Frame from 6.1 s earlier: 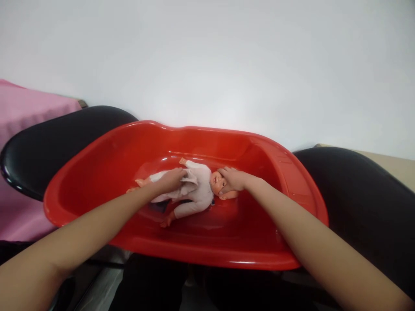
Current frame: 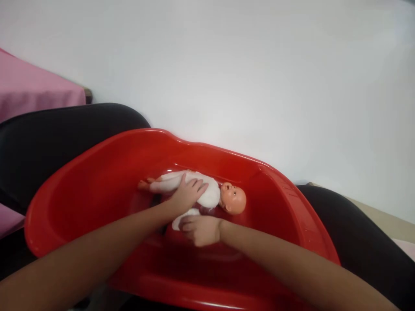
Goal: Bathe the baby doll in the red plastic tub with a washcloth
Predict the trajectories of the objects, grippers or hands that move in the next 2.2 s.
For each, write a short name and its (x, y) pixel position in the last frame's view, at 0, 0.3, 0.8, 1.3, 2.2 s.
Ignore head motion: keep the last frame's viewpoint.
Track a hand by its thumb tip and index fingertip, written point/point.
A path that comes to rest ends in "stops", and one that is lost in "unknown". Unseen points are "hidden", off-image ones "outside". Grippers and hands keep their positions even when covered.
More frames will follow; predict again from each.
white washcloth: (184, 219) (192, 217) (206, 212) hidden hidden

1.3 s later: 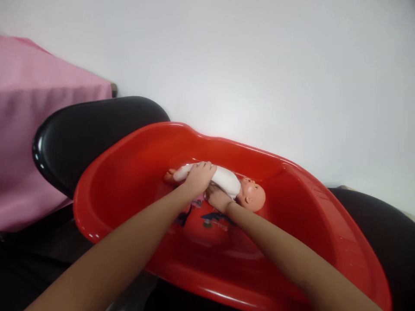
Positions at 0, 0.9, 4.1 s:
baby doll with white body: (220, 181) (221, 182) (216, 189)
left hand: (210, 174)/(213, 170) (211, 175)/(213, 172) (190, 185)/(171, 181)

